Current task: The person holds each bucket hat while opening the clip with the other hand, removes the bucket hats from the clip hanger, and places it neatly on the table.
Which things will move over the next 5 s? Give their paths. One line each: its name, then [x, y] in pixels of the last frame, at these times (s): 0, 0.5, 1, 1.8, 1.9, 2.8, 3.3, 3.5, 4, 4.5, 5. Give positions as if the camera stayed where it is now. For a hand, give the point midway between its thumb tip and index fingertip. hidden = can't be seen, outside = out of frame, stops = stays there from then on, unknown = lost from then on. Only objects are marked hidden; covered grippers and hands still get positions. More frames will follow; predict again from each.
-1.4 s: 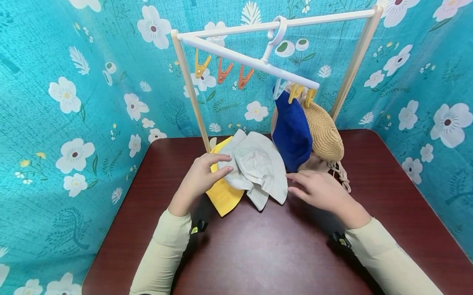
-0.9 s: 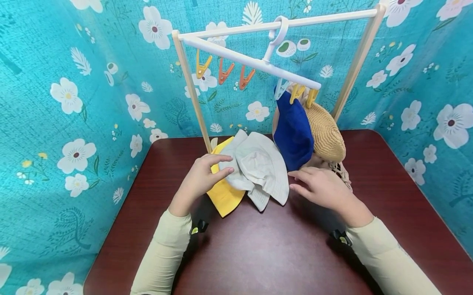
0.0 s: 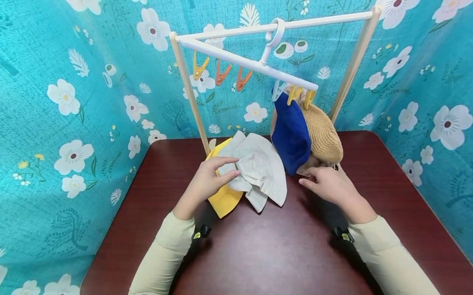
blue bucket hat: [291, 135] [291, 135] [291, 135] [291, 135] [291, 135] [291, 135] [291, 135] [291, 135] [291, 135] [291, 135] [300, 143]
left hand: [243, 167] [260, 166] [274, 146] [287, 121] [290, 118] [301, 97] [305, 90] [306, 89] [308, 92] [308, 93] [306, 95]
right hand: [307, 180] [304, 183] [305, 180] [307, 175] [307, 174] [307, 172] [307, 172] [307, 172] [308, 171] [306, 173] [300, 162]

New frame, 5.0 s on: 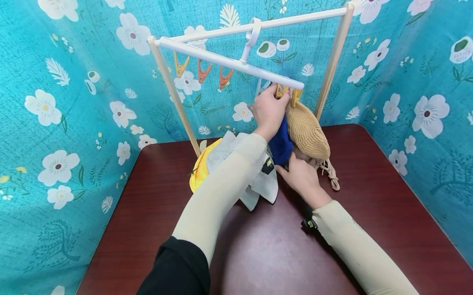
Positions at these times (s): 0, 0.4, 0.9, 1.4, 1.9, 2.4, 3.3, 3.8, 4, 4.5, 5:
blue bucket hat: [282, 141] [281, 140] [278, 142] [281, 142] [285, 143] [287, 144] [286, 145] [287, 147] [288, 147] [288, 149] [281, 157]
right hand: [288, 159] [294, 159] [293, 157] [302, 160] [307, 161] [310, 163] [311, 170] [314, 172] [314, 172] [316, 174] [312, 170]

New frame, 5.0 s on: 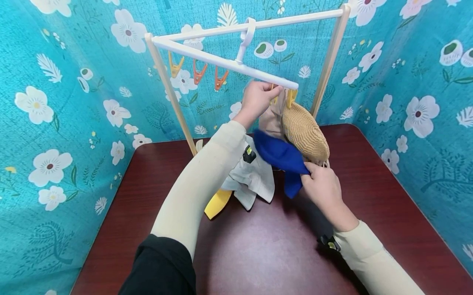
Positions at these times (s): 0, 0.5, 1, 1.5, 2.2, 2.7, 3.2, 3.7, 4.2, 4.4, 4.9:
blue bucket hat: [282, 157] [282, 158] [273, 145] [265, 144] [263, 151] [260, 154] [259, 157] [259, 159] stops
left hand: [281, 94] [285, 93] [286, 93] [286, 92] [286, 92] [286, 89] [284, 88] [285, 93] [275, 97] [272, 100] [264, 109]
right hand: [308, 169] [305, 162] [290, 144] [280, 145] [280, 159] [282, 171] [282, 179] [282, 183] [281, 186] [283, 185] [286, 186]

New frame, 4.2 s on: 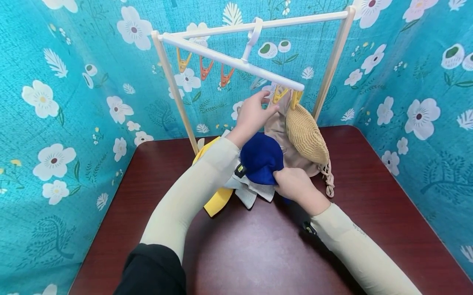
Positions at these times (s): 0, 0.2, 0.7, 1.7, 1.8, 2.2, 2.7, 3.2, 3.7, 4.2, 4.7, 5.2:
blue bucket hat: [262, 159] [263, 159] [263, 161] [271, 164] stops
left hand: [279, 97] [276, 99] [268, 109] [261, 137] [261, 140] [256, 150] [253, 156] [255, 158] stops
right hand: [283, 185] [285, 184] [287, 185] [288, 188] [288, 186] [299, 176] [321, 158] [342, 145] [340, 152] [329, 154] [324, 155] [327, 158]

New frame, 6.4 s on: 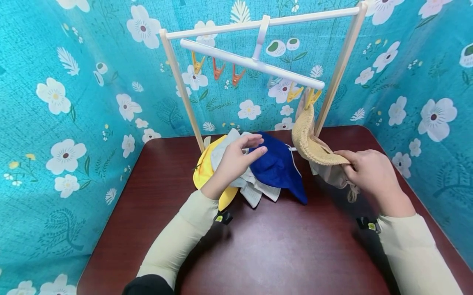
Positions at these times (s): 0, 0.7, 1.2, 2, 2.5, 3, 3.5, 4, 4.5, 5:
left hand: [269, 142] [308, 110] [321, 101] [323, 94] [325, 100] [323, 101] [320, 101] [319, 101] stops
right hand: [343, 159] [343, 161] [344, 161] [343, 159] [342, 159] [343, 160] [344, 161] [348, 164] stops

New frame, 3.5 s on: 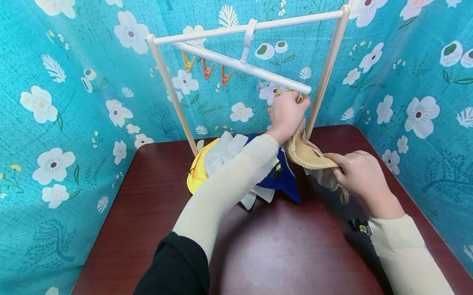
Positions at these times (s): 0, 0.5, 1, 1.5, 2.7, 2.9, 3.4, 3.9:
beige straw-brim sun hat: [307, 152] [309, 152] [310, 151] [311, 152] [319, 153] [320, 154] [312, 173] [312, 161]
left hand: [309, 102] [307, 102] [306, 103] [304, 103] [316, 95] [316, 94] [312, 99] [312, 103]
right hand: [334, 160] [338, 163] [339, 164] [340, 166] [353, 173] [354, 175] [358, 175] [355, 169]

